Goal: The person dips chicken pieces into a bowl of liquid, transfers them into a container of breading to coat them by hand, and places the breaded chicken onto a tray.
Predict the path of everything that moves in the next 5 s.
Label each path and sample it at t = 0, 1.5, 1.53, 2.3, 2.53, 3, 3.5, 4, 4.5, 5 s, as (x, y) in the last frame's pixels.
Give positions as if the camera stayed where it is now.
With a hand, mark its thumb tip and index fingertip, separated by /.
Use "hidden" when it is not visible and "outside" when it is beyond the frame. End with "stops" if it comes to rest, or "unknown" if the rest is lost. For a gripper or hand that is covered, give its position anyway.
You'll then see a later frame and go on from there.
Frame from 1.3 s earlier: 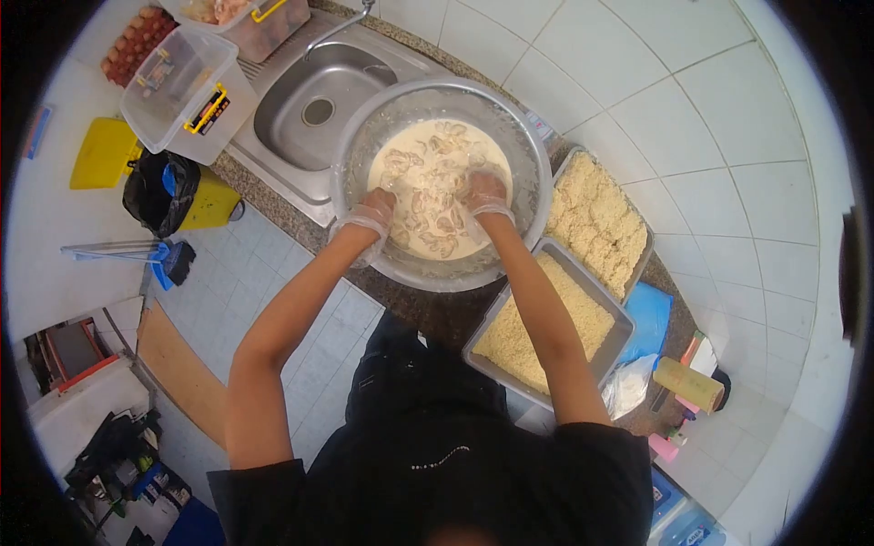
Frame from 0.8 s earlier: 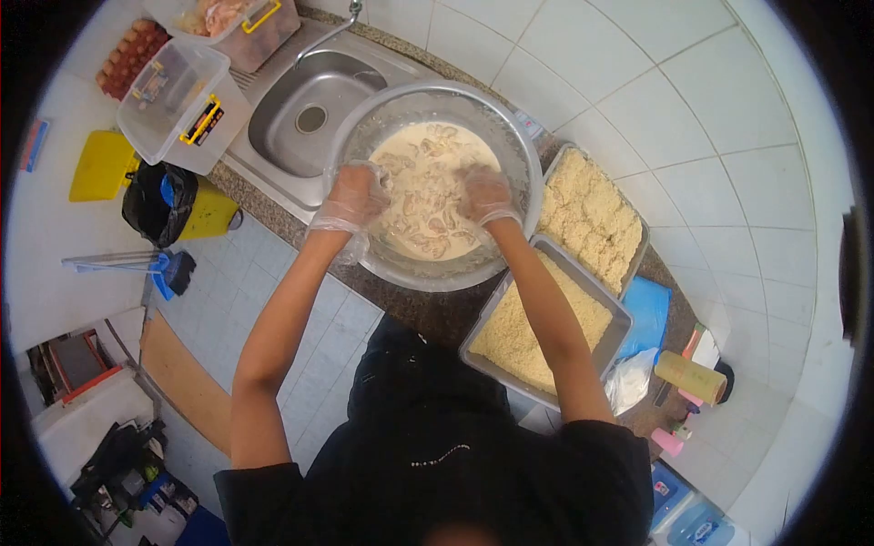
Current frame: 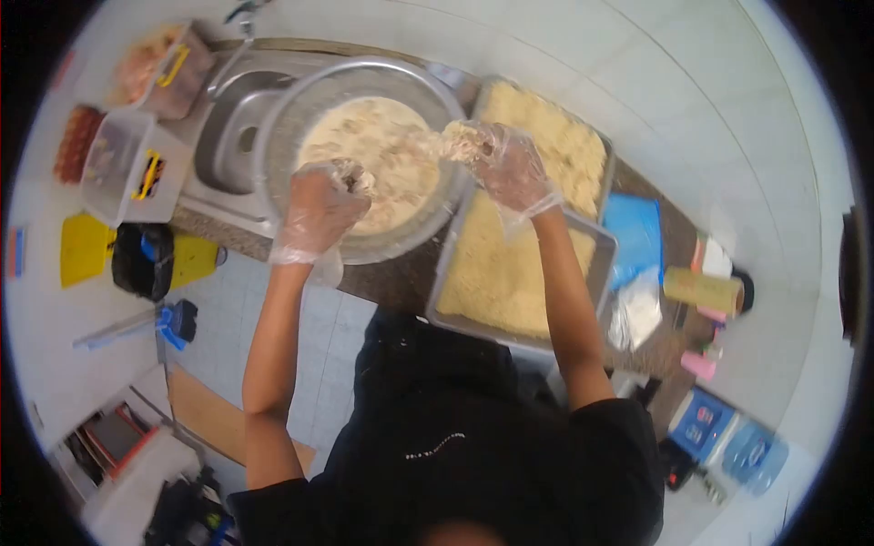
chicken piece: (355, 179) hidden hidden (515, 238) (515, 238) (514, 243) (514, 250) (513, 256) (514, 148) (499, 130)
chicken piece: (462, 142) hidden hidden (548, 250) (548, 250) (555, 257) (563, 265) (571, 273) (552, 151) (529, 136)
left hand: (364, 199)/(355, 184) (517, 263)/(523, 237) (517, 265)/(522, 238) (496, 301)/(485, 278) (519, 281)/(504, 267) (522, 272)/(518, 254) (495, 268)/(494, 249) (510, 267)/(513, 249) (507, 152)/(509, 132) (490, 131)/(497, 117)
right hand: (476, 161)/(472, 130) (529, 256)/(535, 236) (530, 259)/(534, 239) (540, 314)/(546, 304) (544, 283)/(541, 277) (522, 266)/(537, 243) (550, 280)/(555, 273) (571, 285)/(581, 259) (557, 166)/(559, 146) (524, 151)/(532, 151)

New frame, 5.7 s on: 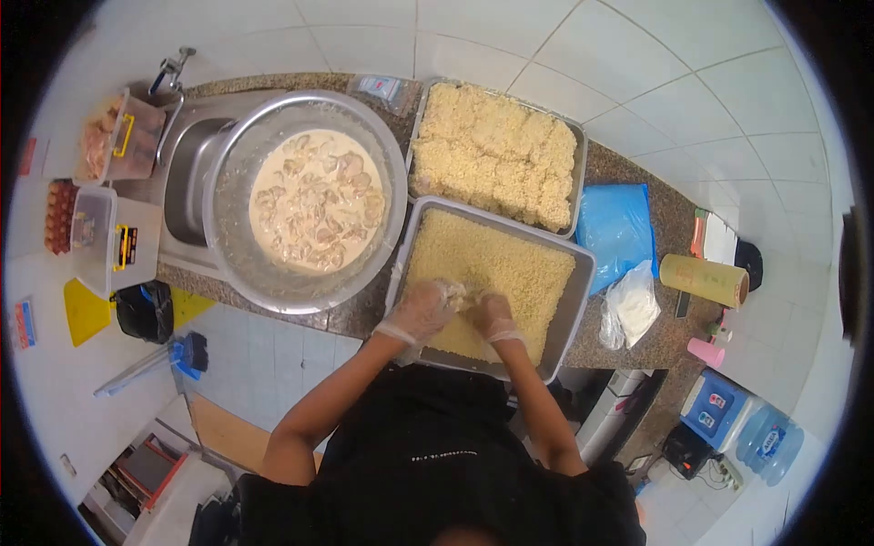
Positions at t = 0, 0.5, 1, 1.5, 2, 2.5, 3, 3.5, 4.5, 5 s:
chicken piece: hidden hidden hidden hidden hidden hidden hidden hidden (258, 240) (446, 286)
chicken piece: hidden hidden hidden hidden hidden hidden hidden hidden (326, 200) (495, 295)
left hand: (457, 303)/(458, 295) (441, 314)/(438, 307) (436, 312)/(437, 306) (437, 312)/(439, 304) (446, 294)/(442, 277) (543, 295)/(543, 266) (303, 260)/(306, 256) (295, 258)/(291, 252) (259, 261)/(242, 255) (435, 295)/(433, 285)
right hand: (461, 307)/(467, 298) (462, 186)/(455, 172) (453, 166)/(456, 154) (438, 169)/(445, 165) (443, 196)/(446, 187) (526, 301)/(519, 293) (341, 242)/(341, 235) (336, 221)/(349, 207) (325, 223)/(340, 201) (497, 282)/(512, 268)

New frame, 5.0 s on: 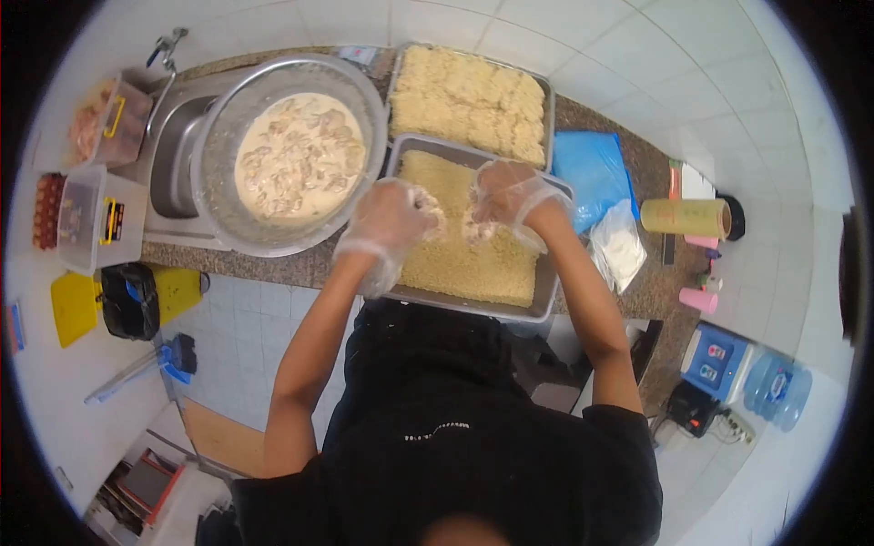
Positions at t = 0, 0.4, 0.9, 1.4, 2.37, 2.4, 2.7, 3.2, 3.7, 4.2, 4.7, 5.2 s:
chicken piece: (429, 216) (462, 206) hidden hidden hidden hidden hidden hidden (473, 217) (482, 111) (464, 104) hidden
chicken piece: (478, 218) (497, 211) hidden hidden hidden hidden hidden hidden (505, 230) (518, 117) (478, 116) hidden
left hand: (418, 216)/(416, 210) (434, 243)/(409, 217) (484, 206)/(467, 183) (454, 229)/(449, 200) (473, 212)/(461, 194) (470, 211)/(462, 191) (466, 233)/(459, 212) (439, 230)/(429, 206) (463, 230)/(460, 210) (470, 124)/(458, 102) (458, 104)/(451, 88) (469, 119)/(464, 118)
right hand: (478, 200)/(492, 188) (518, 240)/(530, 237) (482, 215)/(489, 198) (487, 231)/(488, 207) (481, 209)/(487, 198) (475, 210)/(481, 197) (467, 232)/(479, 211) (504, 231)/(503, 216) (519, 244)/(525, 217) (529, 130)/(531, 106) (484, 117)/(488, 103) (517, 120)/(511, 119)

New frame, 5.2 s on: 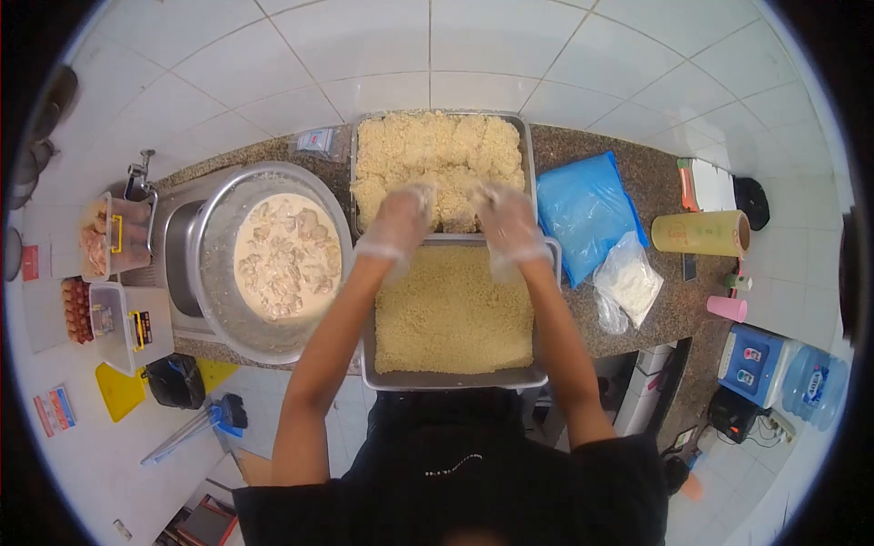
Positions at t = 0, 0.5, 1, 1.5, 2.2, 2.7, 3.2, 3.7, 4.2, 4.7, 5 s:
left hand: (428, 204)/(424, 200) (447, 324)/(436, 305) (460, 337)/(459, 319) (461, 344)/(461, 327) (462, 344)/(462, 326) (461, 346)/(461, 328) (461, 344)/(460, 327) (461, 340)/(460, 326) (435, 316)/(433, 297) (440, 336)/(408, 317) (455, 306)/(433, 293)
right hand: (475, 198)/(473, 193) (471, 324)/(487, 303) (498, 260)/(500, 238) (489, 207)/(467, 194) (465, 211)/(483, 191) (466, 203)/(487, 178) (426, 181)/(440, 151) (393, 208)/(383, 173) (398, 234)/(391, 212) (487, 325)/(507, 318) (482, 314)/(494, 302)

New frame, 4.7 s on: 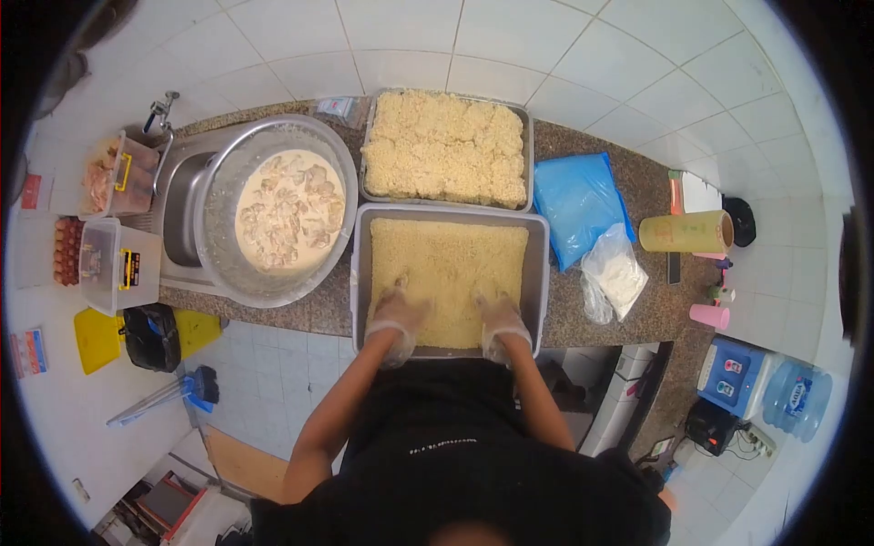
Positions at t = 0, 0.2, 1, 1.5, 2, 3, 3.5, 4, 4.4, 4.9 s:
chicken piece: hidden hidden hidden hidden (246, 227) (347, 257) (429, 263) stops
chicken piece: hidden hidden hidden hidden (303, 197) (396, 254) (462, 264) stops
left hand: (430, 299)/(400, 280) (449, 270)/(427, 260) (280, 228)/(284, 218) (278, 240)/(271, 236) (248, 222)/(239, 221) (340, 270)/(336, 258) (411, 260)/(409, 254) (407, 280)/(407, 279) (440, 273)/(433, 258) (423, 283)/(420, 255)
right hand: (477, 294)/(496, 293) (474, 281)/(485, 274) (348, 227)/(349, 216) (319, 212)/(323, 209) (298, 189)/(311, 178) (400, 269)/(413, 242) (489, 254)/(493, 245) (482, 295)/(490, 278) (447, 279)/(450, 254) (465, 274)/(456, 249)

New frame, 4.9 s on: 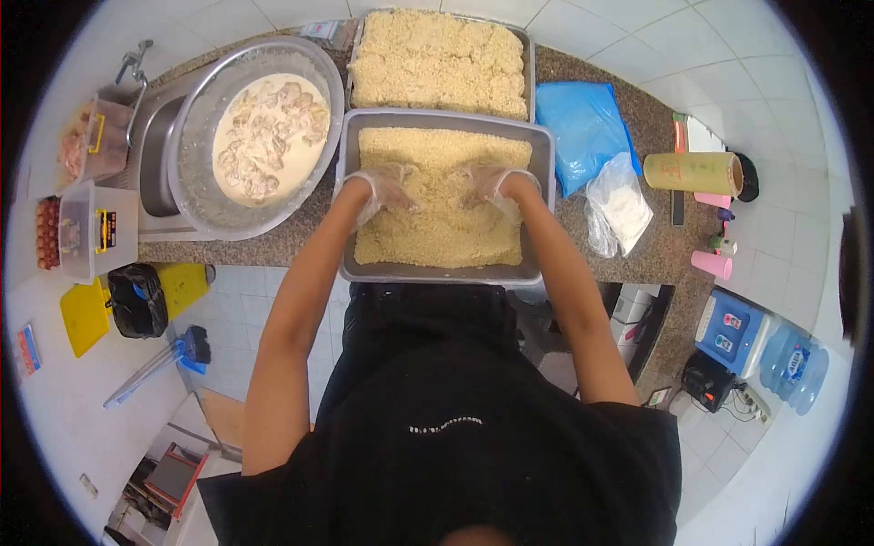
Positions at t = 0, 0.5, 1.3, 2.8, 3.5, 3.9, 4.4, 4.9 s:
chicken piece: (424, 174) (424, 174) hidden (511, 90) (484, 65) (479, 64) hidden hidden
chicken piece: (464, 170) (464, 170) hidden (551, 84) (507, 68) (495, 67) hidden hidden
left hand: (417, 203)/(412, 175) (413, 223)/(409, 199) (435, 196)/(433, 174) (484, 99)/(480, 75) (477, 72)/(474, 52) (484, 93)/(484, 71) (501, 104)/(503, 85) (338, 182)/(339, 169)
right hand: (462, 194)/(452, 169) (480, 224)/(488, 204) (443, 185)/(453, 163) (550, 101)/(554, 73) (505, 81)/(507, 66) (500, 92)/(496, 74) (503, 86)/(499, 54) (349, 140)/(348, 131)

